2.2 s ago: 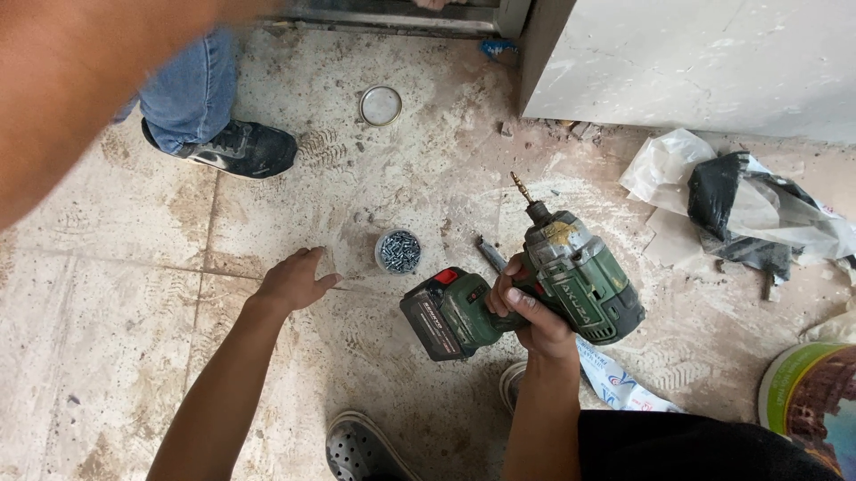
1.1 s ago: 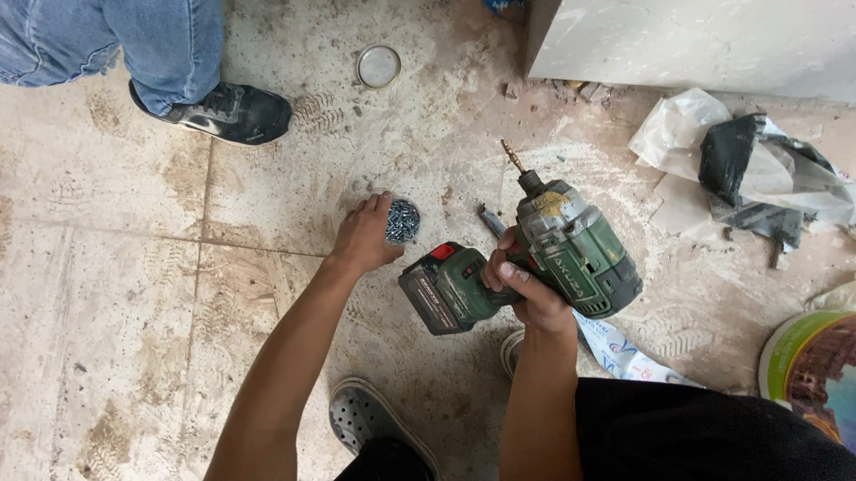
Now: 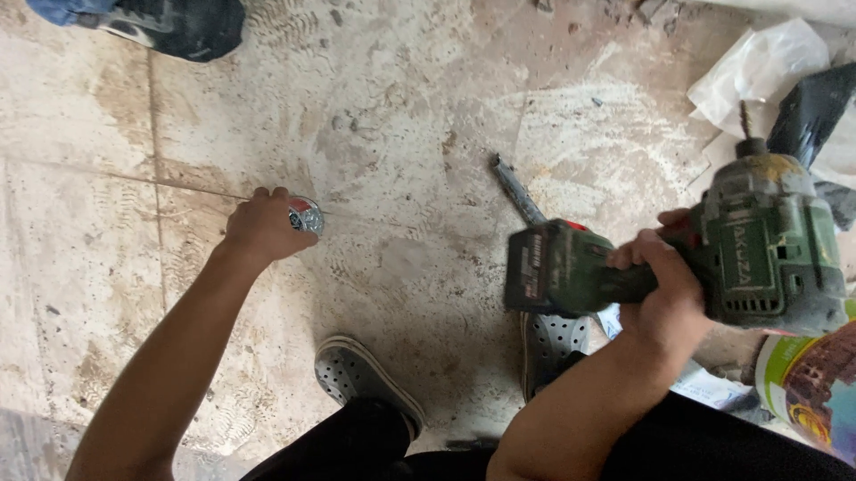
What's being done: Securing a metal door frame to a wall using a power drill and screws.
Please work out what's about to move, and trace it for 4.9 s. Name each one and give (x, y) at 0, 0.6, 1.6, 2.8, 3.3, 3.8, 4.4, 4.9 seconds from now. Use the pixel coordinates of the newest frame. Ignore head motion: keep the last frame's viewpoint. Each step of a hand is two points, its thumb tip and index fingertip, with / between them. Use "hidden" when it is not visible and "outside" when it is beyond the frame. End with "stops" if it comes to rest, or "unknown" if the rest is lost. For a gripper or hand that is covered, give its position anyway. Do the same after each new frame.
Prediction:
green cordless drill: (702, 261) (703, 253) (551, 266) (540, 258) (552, 242) (540, 241) (532, 245) (532, 244)
small clear jar of screws: (302, 216) (289, 229) (289, 229) (289, 229) (302, 226) stops
small silver screw: hidden hidden (421, 166) (452, 130) (498, 94) (482, 98) (474, 103) (475, 100)
left hand: (315, 237)/(284, 198) (526, 154)/(543, 152) (428, 180)/(435, 161) (354, 217)/(334, 161) (308, 244)/(300, 203) stops
right hand: (645, 238)/(667, 223) (644, 226)/(664, 216) (515, 284)/(497, 263) (494, 269)/(491, 243) (510, 239)/(505, 216) (493, 244)/(494, 215) (482, 254)/(481, 227) (485, 249)/(482, 223)

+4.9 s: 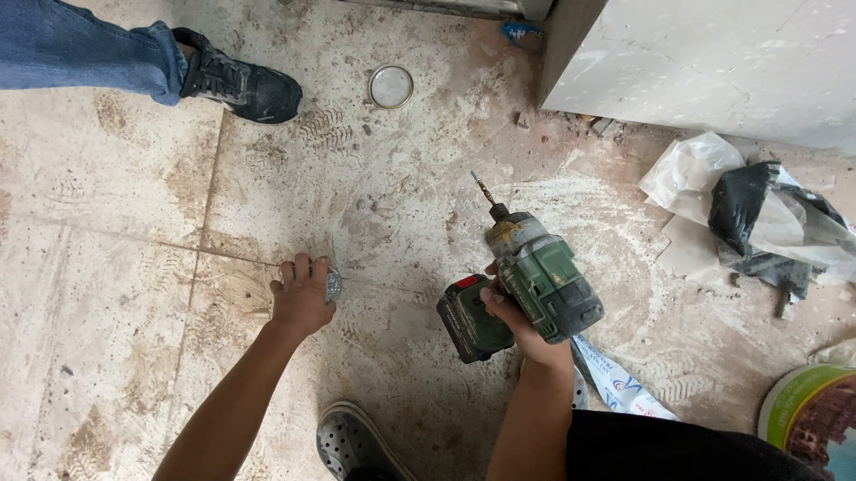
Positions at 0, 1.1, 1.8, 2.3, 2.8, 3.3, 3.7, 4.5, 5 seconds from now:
green cordless drill: (524, 286) (525, 287) (525, 286) (529, 282) (526, 285) (523, 288) (521, 288) (468, 306) (598, 254)
small clear jar of screws: (328, 283) (329, 282) (330, 283) (330, 282) (330, 282) (331, 283) (330, 283) (306, 291) (411, 219)
small silver screw: (475, 175) (475, 176) (475, 175) (479, 174) (477, 176) (473, 179) (471, 179) (483, 184) (613, 152)
left hand: (331, 304)/(324, 266) (330, 303)/(325, 264) (330, 304)/(325, 266) (331, 304)/(326, 266) (330, 302)/(326, 266) (332, 305)/(325, 267) (331, 303)/(325, 265) (318, 314)/(309, 259) (400, 247)/(407, 216)
right hand: (485, 288)/(482, 271) (485, 287)/(482, 272) (487, 284)/(482, 271) (490, 280)/(486, 270) (489, 283)/(485, 272) (486, 292)/(483, 281) (487, 290)/(485, 273) (494, 293)/(486, 279) (603, 268)/(599, 247)

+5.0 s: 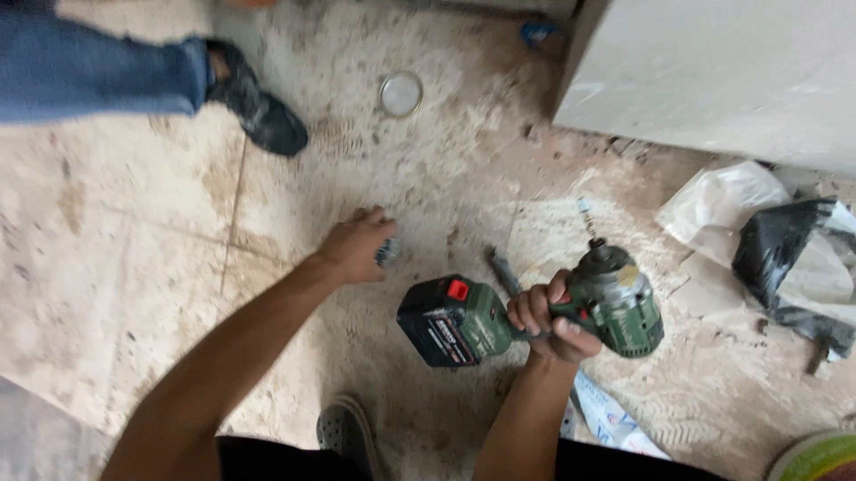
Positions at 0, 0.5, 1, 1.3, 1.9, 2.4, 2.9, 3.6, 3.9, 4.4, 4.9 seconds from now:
green cordless drill: (555, 310) (655, 272) (585, 265) (505, 211) (485, 141) (464, 147) (461, 154) (449, 157) stops
small clear jar of screws: (385, 250) (459, 218) (420, 204) (398, 196) (355, 180) hidden hidden hidden hidden hidden hidden
small silver screw: (583, 204) (619, 172) (545, 152) (492, 86) outside outside (511, 12) (503, 20) (499, 19) stops
left hand: (381, 271)/(391, 239) (455, 247)/(461, 200) (401, 235)/(456, 217) (356, 186)/(408, 170) (340, 191)/(379, 161) (334, 176)/(360, 160) (363, 193)/(370, 165) (374, 178)/(373, 157) (377, 185)/(381, 163) (355, 194)/(365, 176) (354, 211)/(369, 196)
right hand: (557, 327)/(557, 302) (619, 291)/(612, 261) (540, 280)/(540, 249) (467, 216)/(472, 191) (463, 137)/(467, 114) (450, 136)/(459, 119) (451, 139)/(459, 125) (438, 144)/(451, 130) stops

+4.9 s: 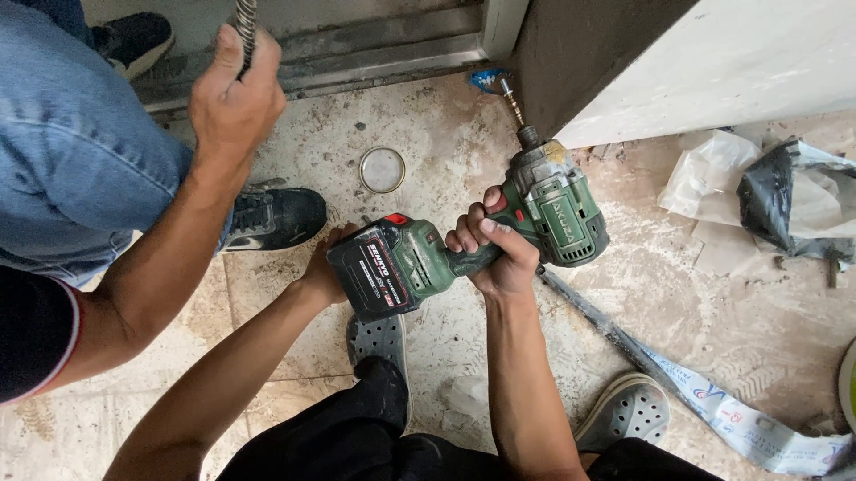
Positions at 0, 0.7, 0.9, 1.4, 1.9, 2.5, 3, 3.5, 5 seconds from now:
green cordless drill: (498, 230) (549, 247) (616, 273) (732, 327) (696, 437) (712, 443) (678, 422) (657, 421) (639, 420)
small clear jar of screws: hidden hidden hidden hidden hidden (479, 476) (461, 474) (455, 474) (452, 473)
small silver screw: (506, 86) (527, 102) (597, 120) (721, 169) (719, 283) (735, 306) (745, 321) (719, 318) (664, 304)
left hand: (373, 298)/(382, 276) (438, 345)/(460, 325) (448, 366)/(472, 349) (521, 470)/(524, 470) outside outside outside outside outside
right hand: (482, 225)/(490, 205) (527, 265)/(525, 233) (584, 299)/(584, 264) (690, 351)/(683, 316) (672, 430)/(666, 402) (711, 422)/(728, 402) (640, 391)/(658, 385) (620, 393)/(638, 385) (596, 394)/(610, 389)

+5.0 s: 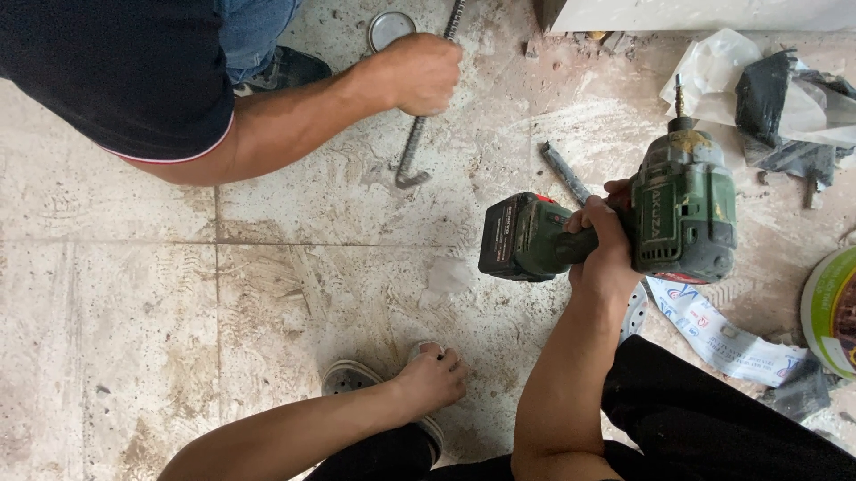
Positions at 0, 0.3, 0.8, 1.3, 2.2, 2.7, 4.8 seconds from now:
green cordless drill: (633, 220) (633, 221) (625, 216) (623, 210) (610, 207) (595, 187) hidden
small clear jar of screws: (425, 354) (426, 354) (423, 342) (423, 349) (422, 344) (412, 311) hidden
small silver screw: (678, 80) (677, 82) (663, 74) (657, 66) (632, 64) (613, 42) hidden
left hand: (436, 392)/(456, 386) (436, 391)/(455, 384) (435, 377)/(454, 369) (437, 384)/(452, 379) (435, 376)/(450, 370) (420, 345)/(444, 329) unknown
right hand: (594, 200)/(608, 192) (594, 202)/(610, 193) (585, 199)/(601, 188) (581, 193)/(594, 185) (568, 192)/(581, 184) (555, 177)/(571, 169) unknown

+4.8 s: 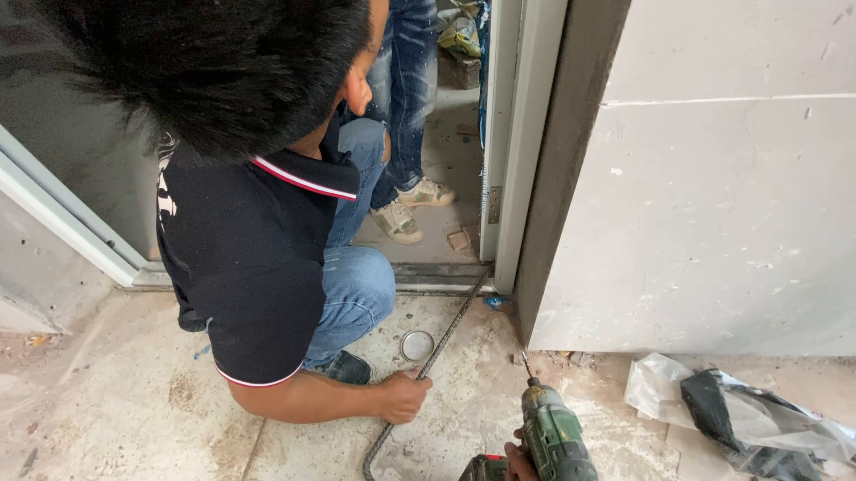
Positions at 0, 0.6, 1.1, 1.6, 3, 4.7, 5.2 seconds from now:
green cordless drill: hidden (543, 464) (539, 459) (537, 460) (539, 464) (485, 343) hidden

